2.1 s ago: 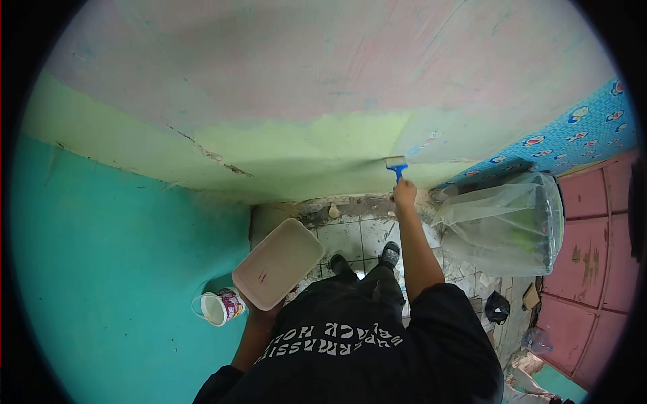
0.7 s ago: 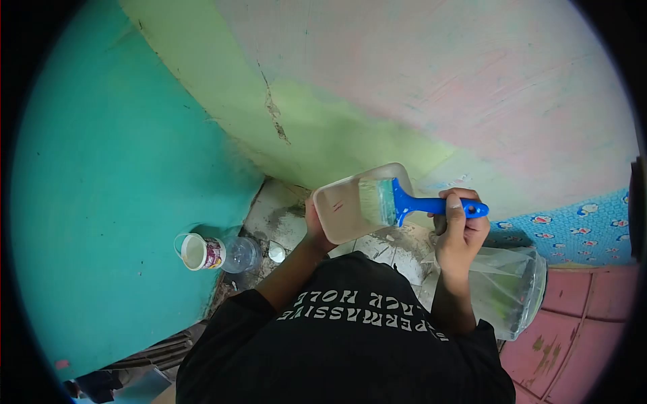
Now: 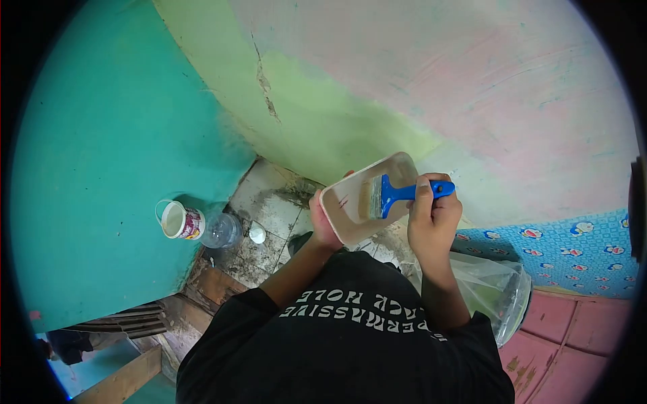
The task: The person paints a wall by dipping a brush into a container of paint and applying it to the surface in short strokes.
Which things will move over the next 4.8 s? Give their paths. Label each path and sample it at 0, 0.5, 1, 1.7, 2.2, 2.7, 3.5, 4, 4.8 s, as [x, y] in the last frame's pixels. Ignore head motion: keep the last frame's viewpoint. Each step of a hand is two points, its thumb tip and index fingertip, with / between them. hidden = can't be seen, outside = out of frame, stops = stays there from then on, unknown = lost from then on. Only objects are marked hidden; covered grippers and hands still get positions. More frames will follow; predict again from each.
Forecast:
blue-handled paintbrush: [399, 194] [394, 194] [380, 179] [413, 184] [412, 179] [420, 170] [408, 183] [397, 188] [424, 173]
pink rectangular plastic paint container: [369, 199] [372, 197] [341, 168] [316, 152] [280, 171] hidden hidden hidden hidden
left hand: [319, 185]/[359, 170] [321, 182]/[357, 170] [297, 154]/[332, 150] [274, 131]/[310, 137] [252, 159]/[274, 156] unknown
right hand: [422, 181]/[417, 185] [409, 187]/[406, 188] [430, 191]/[419, 187] [436, 219]/[426, 210] [413, 196]/[414, 190] [416, 188]/[419, 182] [410, 194]/[409, 189] [399, 196]/[400, 192] [419, 192]/[422, 184]

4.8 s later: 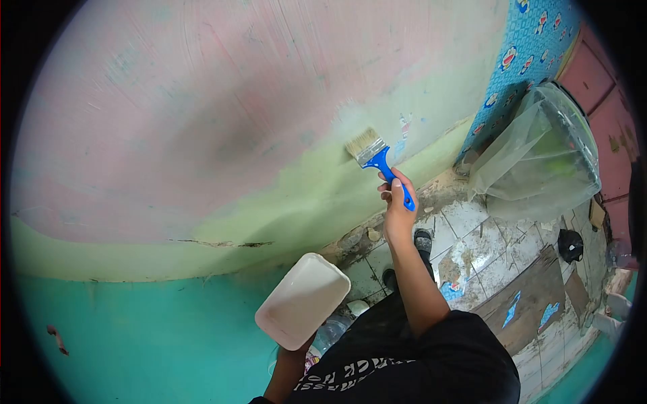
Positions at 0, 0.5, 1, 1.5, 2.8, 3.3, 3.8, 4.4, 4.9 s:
blue-handled paintbrush: [380, 163] [384, 168] [394, 179] [401, 189] [385, 183] [358, 164] [325, 88] [303, 65] [342, 116]
right hand: [397, 181]/[391, 171] [397, 179]/[394, 171] [402, 183]/[401, 179] [408, 193]/[407, 189] [395, 188]/[393, 185] [377, 182]/[373, 175] [373, 124]/[359, 115] [352, 66]/[347, 74] [360, 107]/[363, 116]

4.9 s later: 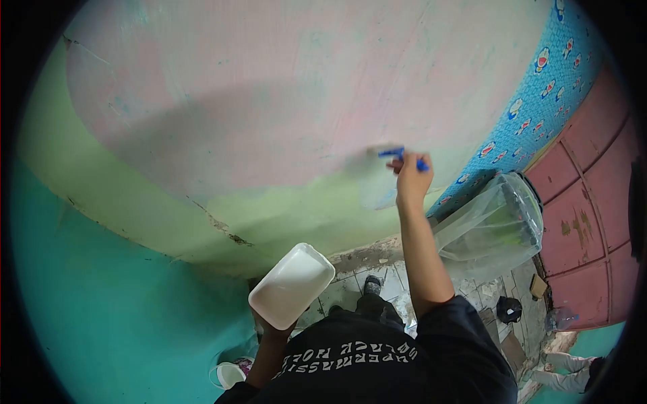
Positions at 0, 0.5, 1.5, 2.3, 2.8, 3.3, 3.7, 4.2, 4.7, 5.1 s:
blue-handled paintbrush: [397, 154] [385, 191] [416, 101] [412, 119] [417, 103] [387, 182] [445, 79] [385, 153] [375, 192] [390, 180]
left hand: [277, 302]/[282, 280] [307, 306]/[287, 284] [304, 300]/[282, 279] [297, 296]/[278, 275] [299, 295]/[282, 275] [278, 296]/[276, 275] [289, 301]/[278, 275] [276, 304]/[275, 283] [275, 304]/[277, 281] [266, 300]/[286, 275]
right hand: [409, 152]/[409, 158] [396, 193]/[396, 195] [438, 119]/[437, 122] [432, 140]/[429, 144] [442, 113]/[439, 117] [404, 182]/[404, 186] [465, 99]/[464, 106] [405, 157]/[405, 162] [387, 196]/[388, 198] [403, 193]/[404, 193]

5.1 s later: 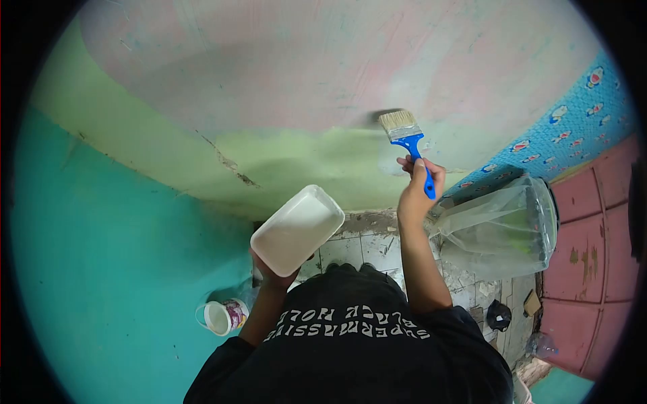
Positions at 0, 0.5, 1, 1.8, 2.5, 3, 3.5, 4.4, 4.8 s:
blue-handled paintbrush: [410, 145] [382, 213] [365, 218] [385, 163] [378, 159] [371, 163] [377, 170] [378, 191] [373, 174]
pink rectangular plastic paint container: [297, 230] [337, 225] [350, 223] [275, 203] [267, 212] [270, 215] [278, 213] [272, 216] [272, 213]
left hand: [255, 245]/[282, 223] [286, 233]/[319, 212] [302, 230]/[332, 208] [248, 215]/[268, 203] [248, 215]/[266, 203] [253, 223]/[267, 207] [266, 221]/[277, 204] [258, 225]/[270, 208] [262, 218]/[274, 204]
right hand: [422, 162]/[423, 163] [399, 205]/[404, 202] [372, 211]/[376, 208] [400, 179]/[400, 179] [385, 177]/[386, 179] [377, 178]/[379, 181] [379, 182]/[380, 185] [378, 194]/[378, 197] [377, 186]/[378, 188]

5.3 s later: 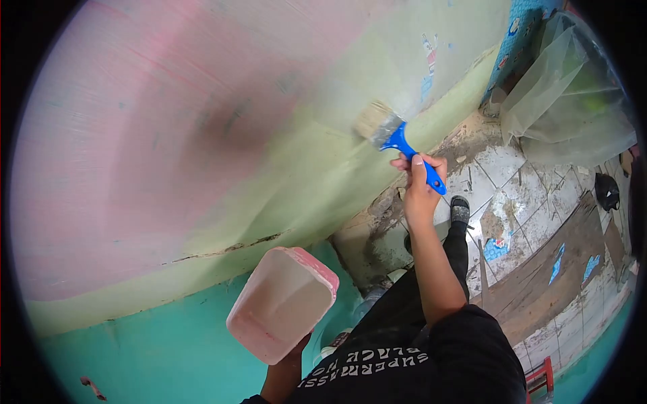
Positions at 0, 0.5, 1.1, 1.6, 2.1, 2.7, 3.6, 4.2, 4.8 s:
blue-handled paintbrush: [398, 141] [400, 141] [416, 139] [419, 142] [419, 145] [407, 131] [381, 161] [376, 167] [370, 160]
pink rectangular plastic paint container: [282, 304] [279, 303] [279, 307] [281, 310] [285, 312] [284, 313] [266, 320] [257, 324] [264, 313]
left hand: [272, 320]/[281, 288] [270, 311]/[280, 280] [269, 322]/[279, 295] [268, 328]/[279, 302] [269, 329]/[281, 305] [267, 333]/[279, 309] [252, 341]/[260, 315] [249, 348]/[252, 320] [252, 333]/[260, 312]
right hand: [416, 156]/[418, 158] [423, 153]/[423, 154] [434, 149]/[434, 151] [432, 147]/[433, 150] [430, 146]/[430, 149] [422, 136]/[423, 138] [396, 165]/[398, 169] [386, 164]/[389, 168] [383, 157]/[387, 161]

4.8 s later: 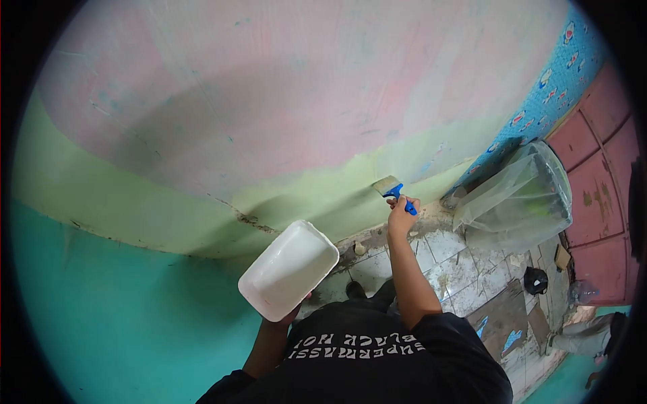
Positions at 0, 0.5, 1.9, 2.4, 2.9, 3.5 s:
blue-handled paintbrush: [394, 192] [399, 180] [429, 215] [439, 205] [460, 197] [431, 163]
pink rectangular plastic paint container: [289, 270] [305, 264] [407, 233] [410, 227] [405, 229] [372, 253]
left hand: [269, 287]/[284, 269] [286, 283]/[298, 262] [367, 254]/[386, 222] [371, 249]/[392, 214] [366, 252]/[386, 218] [347, 286]/[358, 255]
right hand: [403, 192]/[403, 195] [419, 188]/[419, 189] [431, 202]/[435, 195] [444, 187]/[448, 184] [480, 189]/[486, 183] [456, 172]/[444, 164]

